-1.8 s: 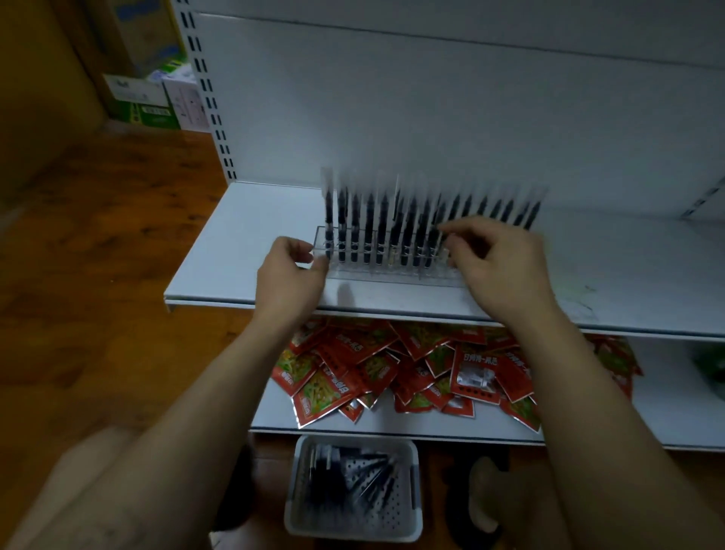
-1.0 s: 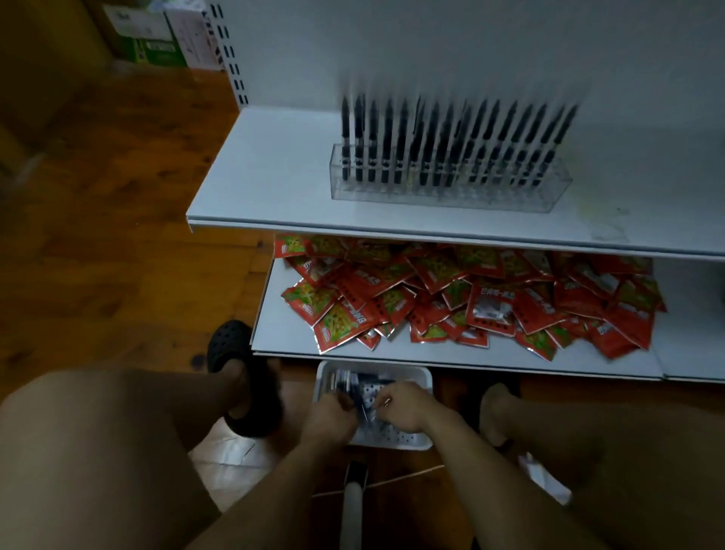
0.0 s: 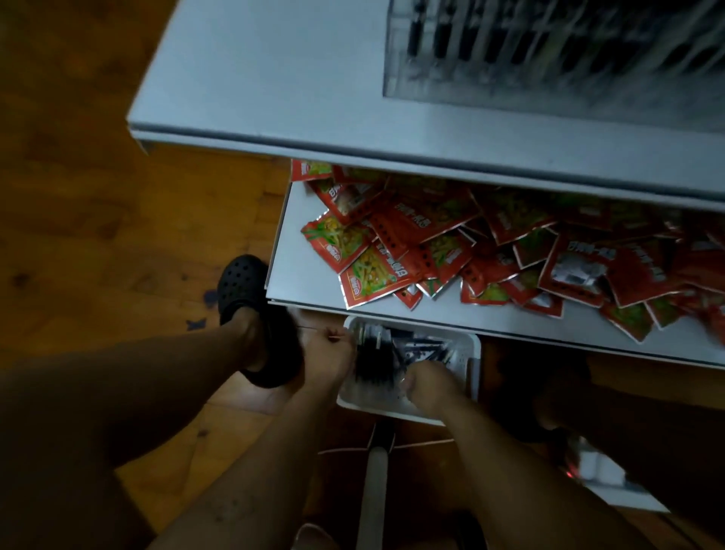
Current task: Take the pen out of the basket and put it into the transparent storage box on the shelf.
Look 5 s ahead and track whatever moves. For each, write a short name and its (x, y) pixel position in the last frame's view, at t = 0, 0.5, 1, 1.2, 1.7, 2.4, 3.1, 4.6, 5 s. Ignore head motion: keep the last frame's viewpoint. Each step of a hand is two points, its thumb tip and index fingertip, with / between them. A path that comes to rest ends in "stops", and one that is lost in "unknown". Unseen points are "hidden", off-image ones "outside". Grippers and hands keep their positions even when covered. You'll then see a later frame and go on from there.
black pen with clear cap: hidden (440, 341) outside outside outside outside hidden hidden hidden
black pen with clear cap: hidden hidden hidden hidden hidden hidden hidden (405, 346) (487, 290)
left hand: (350, 334)/(353, 341) (381, 277)/(382, 291) (446, 80)/(384, 44) outside (399, 6)/outside (421, 57)/(359, 39) (377, 353)/(369, 339) (372, 331)/(379, 334) (421, 249)/(423, 257)
right hand: (412, 389)/(408, 396) (472, 326)/(462, 322) outside unknown

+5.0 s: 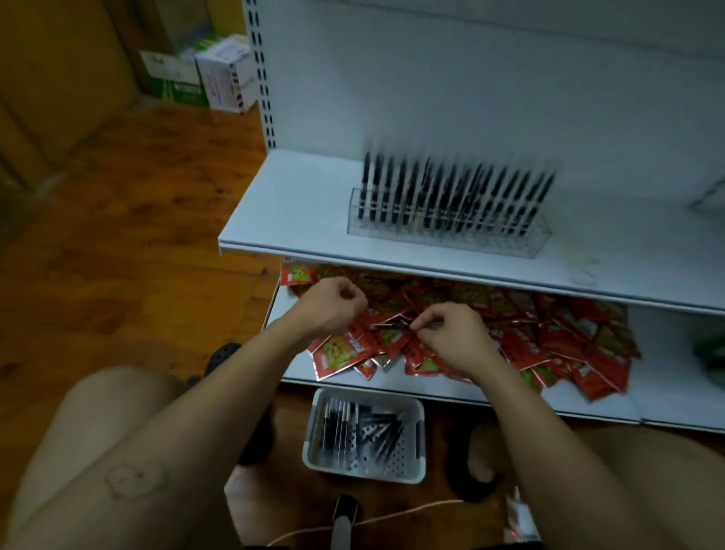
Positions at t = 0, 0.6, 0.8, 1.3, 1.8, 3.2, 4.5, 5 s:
black pen with clear cap: (402, 325) (507, 188) (509, 170) (485, 193) hidden hidden hidden hidden
black pen with clear cap: hidden hidden hidden hidden hidden hidden (443, 257) (549, 168)
left hand: (365, 299)/(366, 303) (352, 196)/(334, 187) (354, 193)/(337, 187) (359, 197)/(346, 195) (365, 240)/(350, 230) (311, 421)/(315, 427) (387, 254)/(382, 258) (378, 200)/(346, 182)
right hand: (422, 331)/(412, 331) (530, 144)/(540, 127) (535, 132)/(545, 118) (505, 183)/(500, 154) (467, 238)/(455, 225) (353, 456)/(350, 449) (465, 278)/(445, 270) (547, 157)/(549, 152)

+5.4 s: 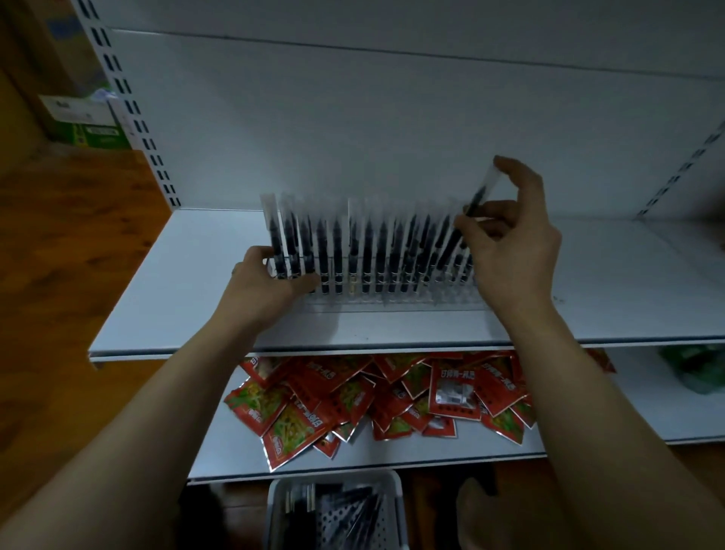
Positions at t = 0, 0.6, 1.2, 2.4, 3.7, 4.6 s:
black pen with clear cap: (466, 218) (447, 251) hidden hidden hidden hidden
black pen with clear cap: hidden hidden hidden hidden (373, 409) (477, 227)
left hand: (314, 271)/(279, 248) (312, 282)/(258, 247) (330, 455)/(297, 412) (274, 524)/(273, 523) (301, 350)/(296, 340) (276, 267)/(265, 247)
right hand: (462, 211)/(501, 153) (447, 277)/(474, 196) (350, 467)/(349, 451) (304, 542)/(312, 549) (375, 383)/(386, 372) (492, 189)/(509, 170)

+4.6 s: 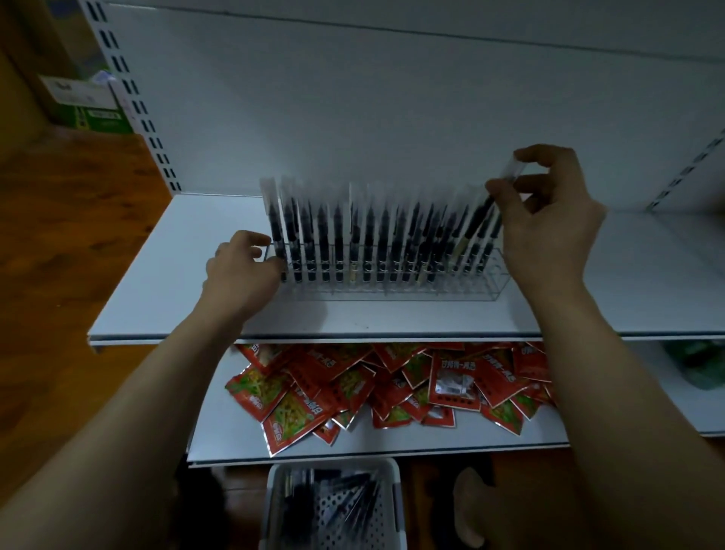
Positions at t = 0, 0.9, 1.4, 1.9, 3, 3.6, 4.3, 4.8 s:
black pen with clear cap: hidden hidden hidden hidden (340, 444) (464, 261) (482, 230) (484, 258)
left hand: (276, 254)/(265, 234) (297, 385)/(290, 382) (298, 474)/(291, 453) (300, 514)/(299, 518) (305, 407)/(300, 406) (281, 276)/(265, 267) (290, 255)/(260, 239) (295, 298)/(257, 269)
right hand: (497, 175)/(515, 156) (371, 398)/(368, 375) (346, 478)/(347, 452) (366, 508)/(359, 512) (331, 446)/(331, 385) (475, 237)/(503, 186) (506, 218)/(504, 175) (487, 270)/(493, 209)

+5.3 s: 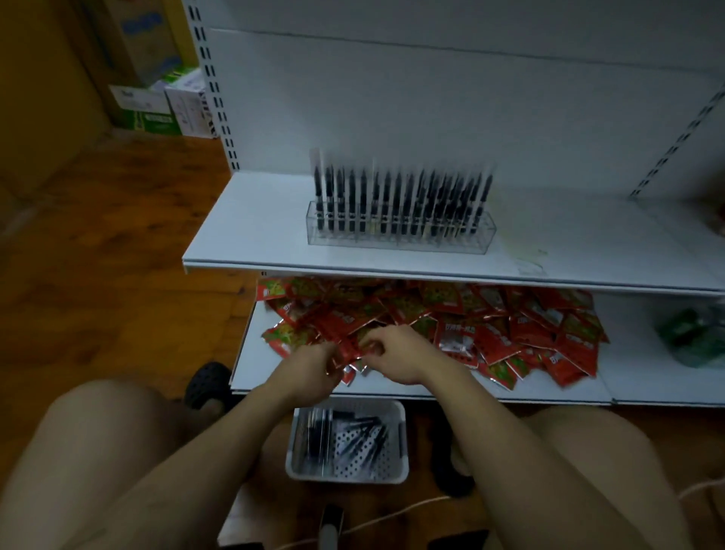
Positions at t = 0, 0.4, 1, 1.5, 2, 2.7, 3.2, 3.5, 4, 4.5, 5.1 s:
black pen with clear cap: hidden hidden hidden (356, 439) (360, 360) (403, 215) (514, 147) (498, 170) (488, 191) (476, 190) (479, 195)
left hand: (342, 371)/(342, 364) (316, 407)/(313, 400) (330, 421)/(334, 424) (329, 411)/(334, 418) (334, 324)/(334, 327) (351, 210)/(356, 207) (322, 200)/(308, 194) (322, 205)/(299, 189) (319, 205)/(301, 189) (320, 205)/(298, 195) (324, 208)/(297, 208)
right hand: (361, 355)/(357, 351) (386, 410)/(386, 405) (360, 444)/(366, 448) (356, 426)/(361, 432) (359, 348)/(365, 321) (431, 218)/(431, 191) (493, 160)/(490, 161) (484, 183)/(496, 165) (485, 185)/(506, 165) (487, 164)/(496, 145) (501, 182)/(525, 150)

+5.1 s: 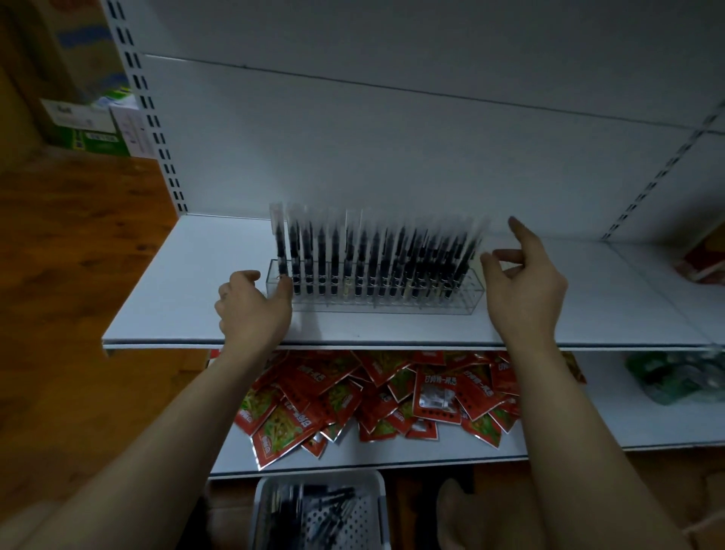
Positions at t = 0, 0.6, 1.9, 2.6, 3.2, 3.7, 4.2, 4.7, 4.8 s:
black pen with clear cap: hidden hidden hidden (355, 423) (503, 235) (485, 247) (475, 261) hidden hidden
left hand: (286, 275)/(255, 272) (299, 423)/(295, 414) (268, 489)/(265, 491) (316, 378)/(307, 372) (309, 263)/(259, 244) (323, 266)/(275, 258) (312, 282)/(256, 264) (300, 427)/(293, 412) (297, 465)/(288, 446)
right hand: (489, 250)/(513, 216) (352, 407)/(347, 404) (295, 533)/(303, 534) (345, 414)/(365, 442) (494, 230)/(531, 181) (486, 243)/(501, 204) (484, 277)/(498, 225) (338, 414)/(329, 399) (334, 450)/(328, 436)

